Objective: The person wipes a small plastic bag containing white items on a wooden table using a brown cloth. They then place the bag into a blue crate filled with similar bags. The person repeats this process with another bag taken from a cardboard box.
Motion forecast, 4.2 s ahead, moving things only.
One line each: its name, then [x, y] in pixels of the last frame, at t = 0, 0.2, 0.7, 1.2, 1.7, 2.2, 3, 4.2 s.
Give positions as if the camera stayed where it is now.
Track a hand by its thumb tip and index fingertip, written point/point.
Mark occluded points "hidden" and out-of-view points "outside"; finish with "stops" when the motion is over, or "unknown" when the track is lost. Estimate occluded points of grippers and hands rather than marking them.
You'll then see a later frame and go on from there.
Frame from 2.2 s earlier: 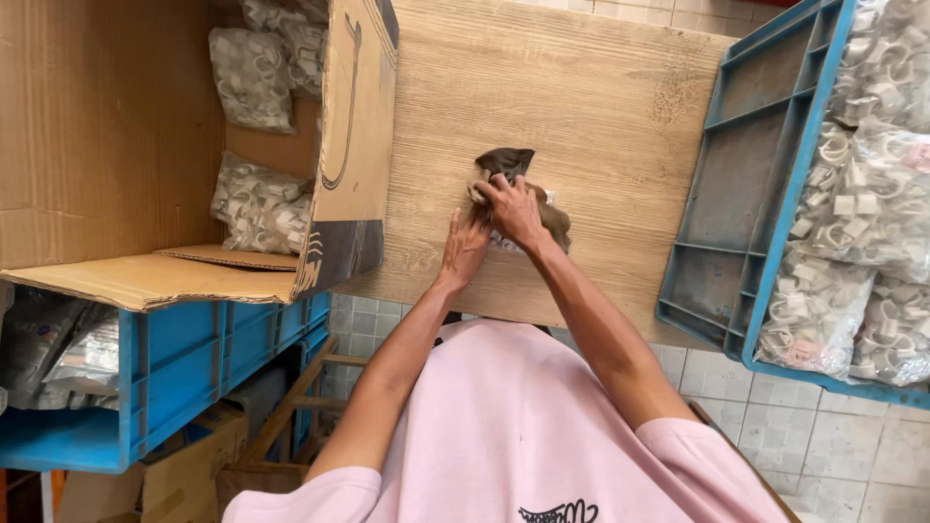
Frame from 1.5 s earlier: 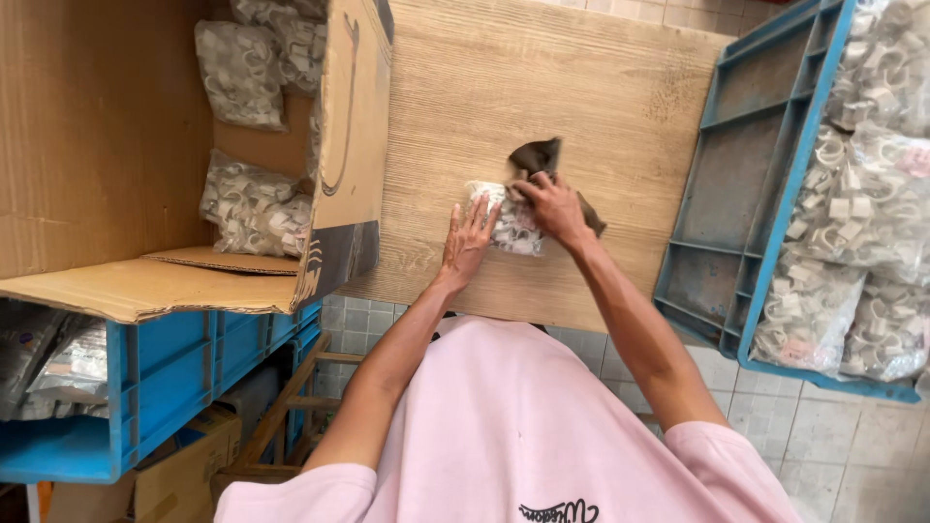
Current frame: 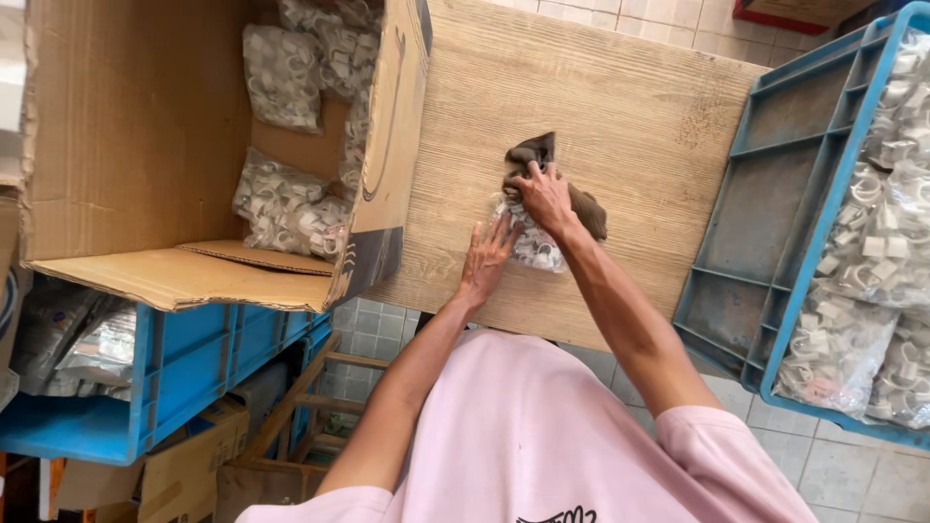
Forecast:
brown cloth: [552, 186] [538, 196] [601, 211] [620, 237] [606, 250] [598, 274] [620, 242] [620, 242]
left hand: [506, 250]/[522, 226] [505, 249]/[522, 228] [506, 249]/[522, 226] [507, 255]/[522, 225] [522, 255]/[544, 221] [522, 259]/[552, 220] [524, 273]/[546, 239] [523, 243]/[520, 205]
right hand: [524, 183]/[517, 187] [508, 204]/[500, 206] [584, 217]/[563, 203] [595, 238]/[595, 213] [580, 244]/[581, 221] [585, 282]/[577, 265] [556, 268]/[571, 258] [556, 263]/[566, 244]

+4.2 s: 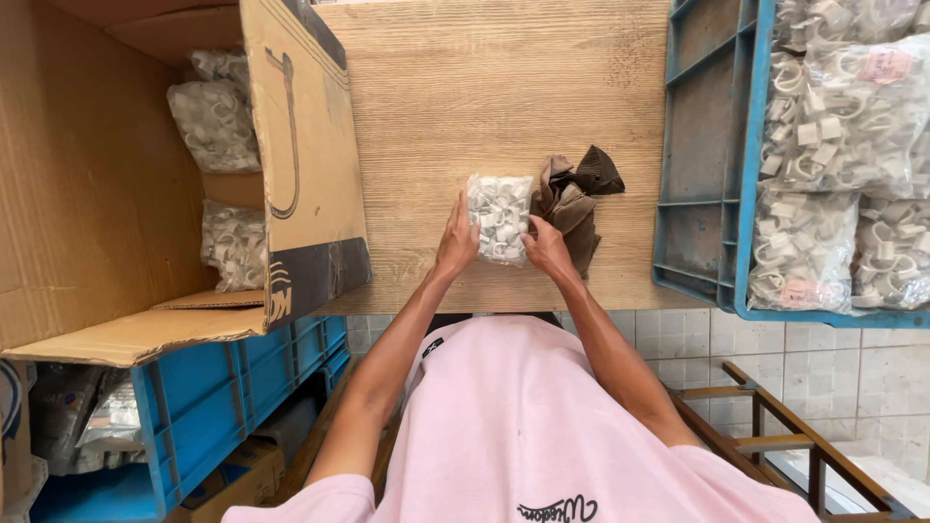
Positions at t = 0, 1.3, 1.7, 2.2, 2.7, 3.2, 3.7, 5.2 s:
brown cloth: [575, 200] [551, 214] [558, 219] [571, 233] [571, 242] [558, 239] [561, 214] [552, 206]
left hand: [478, 226]/[465, 190] [502, 247]/[502, 196] [504, 248]/[503, 194] [504, 249]/[503, 194] [506, 250]/[505, 195] [506, 247]/[488, 206] [494, 258]/[495, 202] [491, 246]/[488, 196]
right hand: [519, 237]/[526, 216] [524, 229]/[514, 212] [535, 232]/[528, 217] [548, 252]/[538, 236] [547, 264]/[538, 251] [535, 255]/[522, 237] [538, 229]/[522, 206] [530, 218]/[518, 199]

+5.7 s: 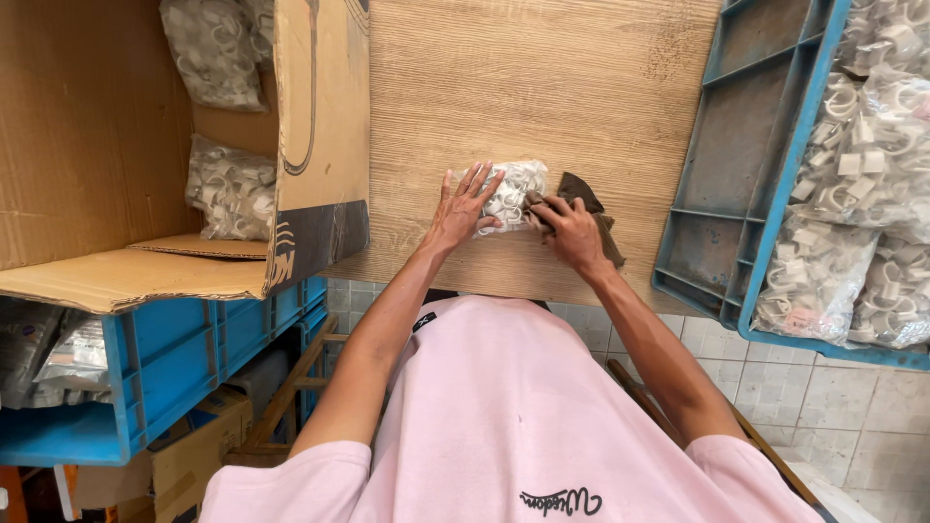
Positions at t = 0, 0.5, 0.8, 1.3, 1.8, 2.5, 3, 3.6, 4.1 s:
brown cloth: [575, 214] [574, 212] [566, 198] [568, 196] [568, 191] [575, 201] [573, 200] [572, 206] [566, 211]
right hand: [544, 233]/[532, 208] [547, 240]/[533, 207] [536, 215]/[522, 184] [536, 214]/[523, 182] [539, 204]/[523, 172] [545, 223]/[528, 190] [537, 222]/[520, 185] [535, 218]/[522, 184] [526, 227]/[520, 201]

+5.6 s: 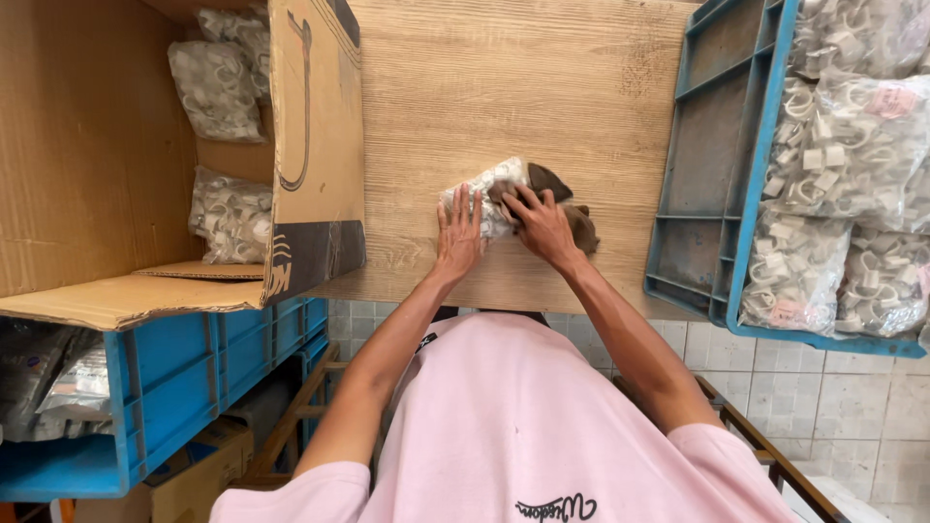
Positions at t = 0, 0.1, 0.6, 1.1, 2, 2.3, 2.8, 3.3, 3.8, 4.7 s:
brown cloth: [545, 203] [558, 218] [541, 197] [523, 187] [537, 189] [523, 198] [521, 202] [520, 206] [524, 217] [561, 206]
left hand: [486, 241]/[479, 194] [487, 245]/[481, 197] [485, 243]/[484, 195] [478, 241]/[482, 205] [481, 240]/[484, 201] [479, 242]/[463, 193] [478, 243]/[464, 189] [470, 242]/[463, 204] [469, 244]/[465, 190] [480, 241]/[466, 190]
right hand: [522, 225]/[506, 197] [530, 238]/[518, 213] [504, 212]/[501, 193] [485, 202]/[476, 188] [509, 199]/[496, 190] [486, 208]/[477, 199] [477, 221]/[471, 210] [477, 227]/[471, 219] [493, 247]/[477, 240] [532, 199]/[520, 185]

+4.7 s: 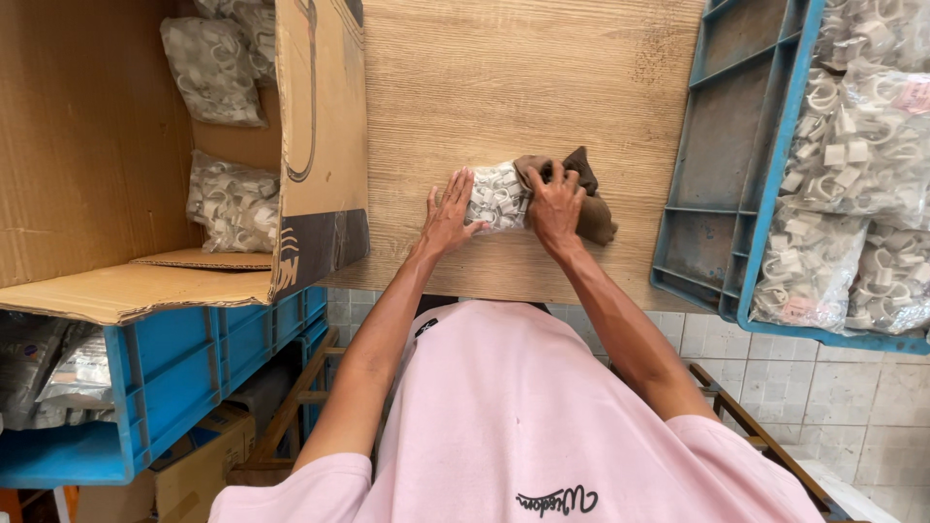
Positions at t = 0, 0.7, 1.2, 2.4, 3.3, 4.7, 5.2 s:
brown cloth: [570, 192] [597, 198] stops
clear plastic bag of white clips: [496, 198] [501, 190] [496, 192] [507, 202] [665, 240] outside outside
left hand: [487, 227]/[473, 174] [492, 220]/[488, 187] [486, 237]/[485, 187] [485, 227]/[487, 169] [635, 241]/[671, 230] [923, 322]/outside [859, 300]/outside
right hand: [541, 185]/[529, 170] [547, 217]/[554, 196] [511, 212]/[512, 225] [507, 232]/[518, 196] [661, 269]/[714, 200] outside outside

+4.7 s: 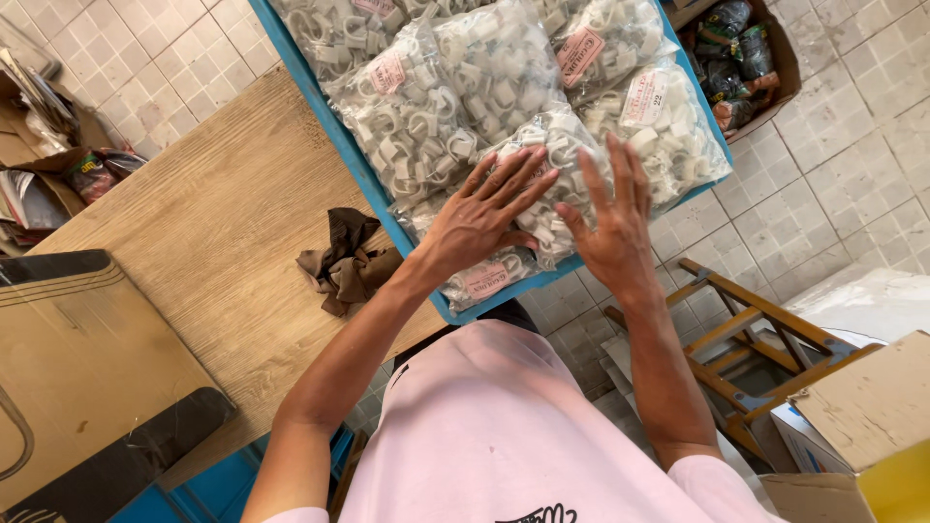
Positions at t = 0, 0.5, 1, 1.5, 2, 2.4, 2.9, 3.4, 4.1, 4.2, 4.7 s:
clear plastic bag of white clips: [31, 376] [31, 376] [31, 376] [31, 376] [31, 376] [31, 376] [20, 374] outside outside outside outside
left hand: [543, 247]/[558, 171] [475, 267]/[468, 216] [297, 363]/[273, 339] [238, 402]/[225, 383] outside outside [89, 357]/[19, 385] outside outside outside outside
right hand: [557, 203]/[583, 146] [545, 211]/[566, 166] [357, 306]/[345, 280] [269, 361]/[253, 342] [39, 419]/outside outside [27, 357]/[0, 342] outside/[33, 354] outside outside [91, 368]/outside

